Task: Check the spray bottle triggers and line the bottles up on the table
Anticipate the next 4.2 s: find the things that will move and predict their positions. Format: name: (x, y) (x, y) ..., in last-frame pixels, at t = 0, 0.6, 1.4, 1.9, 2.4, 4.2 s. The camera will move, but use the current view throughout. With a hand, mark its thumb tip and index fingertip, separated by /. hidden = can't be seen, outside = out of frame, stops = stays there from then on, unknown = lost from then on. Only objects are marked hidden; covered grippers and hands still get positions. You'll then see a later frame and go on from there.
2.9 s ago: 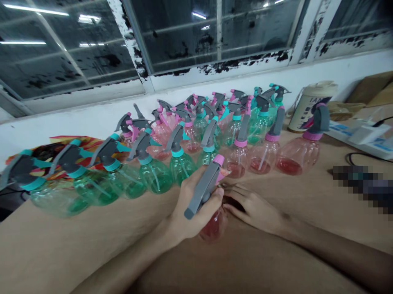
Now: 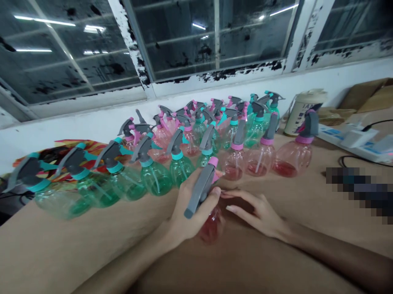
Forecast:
pink spray bottle with grey trigger head: (209, 216) (261, 226) (356, 144) (327, 144) (324, 150) (324, 150)
left hand: (219, 190)/(221, 179) (282, 202)/(262, 177) (256, 200)/(246, 186) (249, 194)/(240, 184) (235, 197)/(230, 186) unknown
right hand: (230, 208)/(221, 196) (242, 252)/(240, 204) (342, 148)/(346, 132) (320, 150)/(322, 135) (332, 154)/(349, 130) (179, 271)/(180, 251)

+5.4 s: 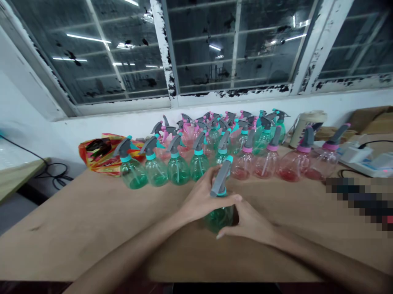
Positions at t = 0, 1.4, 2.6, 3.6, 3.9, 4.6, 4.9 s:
green spray bottle with grey trigger head: (220, 209) (213, 173) (211, 168) (214, 169) (214, 169) (215, 171) (214, 174)
left hand: (241, 199)/(226, 168) (221, 171)/(223, 167) (218, 172)/(219, 172) (218, 170)/(220, 161) (220, 170)/(221, 166) (215, 171)/(221, 166) (216, 172)/(221, 165)
right hand: (218, 235)/(219, 201) (227, 220)/(216, 197) (230, 212)/(220, 194) (230, 212)/(220, 195) (230, 215)/(220, 194) (232, 212)/(222, 194) (231, 207)/(224, 193)

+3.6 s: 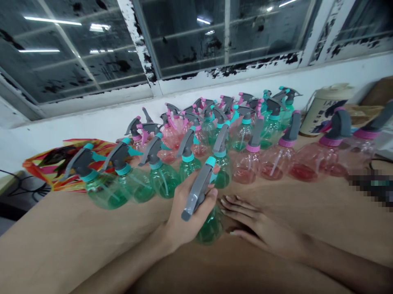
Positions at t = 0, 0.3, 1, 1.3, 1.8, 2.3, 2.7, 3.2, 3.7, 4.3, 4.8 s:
left hand: (216, 189)/(217, 174) (218, 190)/(219, 180) (211, 192)/(219, 183) (212, 191)/(219, 181) (215, 191)/(218, 187) (213, 191)/(219, 175) (214, 189)/(217, 171) (216, 192)/(217, 187) (214, 191)/(220, 177) (215, 191)/(218, 173) (218, 194)/(215, 174)
right hand: (235, 234)/(221, 210) (235, 238)/(221, 209) (238, 235)/(224, 209) (236, 227)/(225, 206) (235, 225)/(226, 205) (236, 226)/(225, 205) (237, 223)/(226, 210) (238, 221)/(225, 206) (237, 224)/(226, 209) stops

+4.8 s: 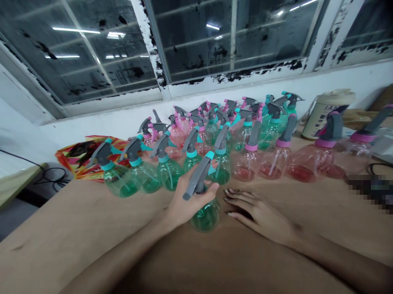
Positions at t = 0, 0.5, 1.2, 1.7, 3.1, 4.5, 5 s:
green spray bottle with grey trigger head: (204, 206) (205, 206) (156, 227) (76, 213) (84, 186) stops
green spray bottle with grey trigger head: (117, 176) (117, 176) (117, 176) (117, 176) (98, 218) (194, 211) (196, 209)
left hand: (216, 184)/(214, 168) (223, 191)/(215, 172) (157, 221)/(160, 207) (69, 206)/(74, 197) (27, 223)/(37, 211) (201, 189)/(210, 170) (205, 188)/(213, 171)
right hand: (232, 215)/(225, 202) (232, 215)/(224, 203) (226, 218)/(223, 208) (139, 213)/(147, 202) (76, 225)/(104, 193) (226, 216)/(219, 203) (227, 215)/(218, 202)

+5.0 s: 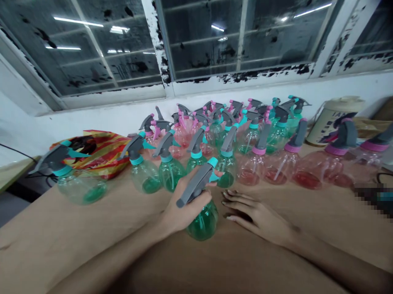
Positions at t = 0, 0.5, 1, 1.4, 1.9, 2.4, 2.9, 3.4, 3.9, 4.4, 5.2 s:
left hand: (211, 192)/(221, 174) (211, 187)/(214, 186) (210, 190)/(215, 183) (211, 192)/(219, 178) (210, 188)/(214, 186) (207, 191)/(212, 180) (208, 190)/(212, 183) (207, 188)/(210, 183) (206, 191)/(208, 185) (209, 191)/(210, 186) (209, 190)/(212, 180)

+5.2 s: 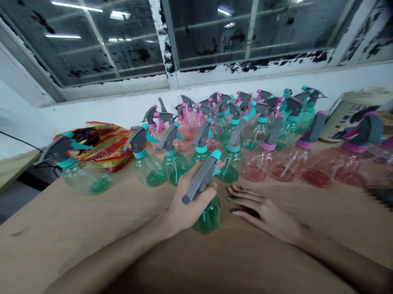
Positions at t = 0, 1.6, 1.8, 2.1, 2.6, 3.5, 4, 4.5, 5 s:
green spray bottle with grey trigger head: (205, 207) (205, 211) (205, 210) (206, 210) (194, 214) (100, 189) (102, 179) (92, 180) (92, 180)
green spray bottle with grey trigger head: (148, 166) (148, 166) (148, 166) (148, 166) (148, 166) (148, 166) (148, 171) (148, 172) (133, 213)
left hand: (215, 185)/(218, 175) (217, 178)/(218, 173) (219, 183)/(215, 163) (222, 192)/(209, 160) (205, 208)/(198, 196) (107, 180)/(101, 175) (110, 172)/(103, 166) (99, 186)/(80, 171) (103, 228)/(107, 197)
right hand: (238, 216)/(226, 202) (237, 214)/(227, 201) (237, 214)/(227, 200) (237, 214)/(227, 200) (236, 216)/(226, 203) (150, 186)/(161, 166) (129, 179)/(152, 155) (128, 176)/(150, 157) (112, 225)/(137, 198)

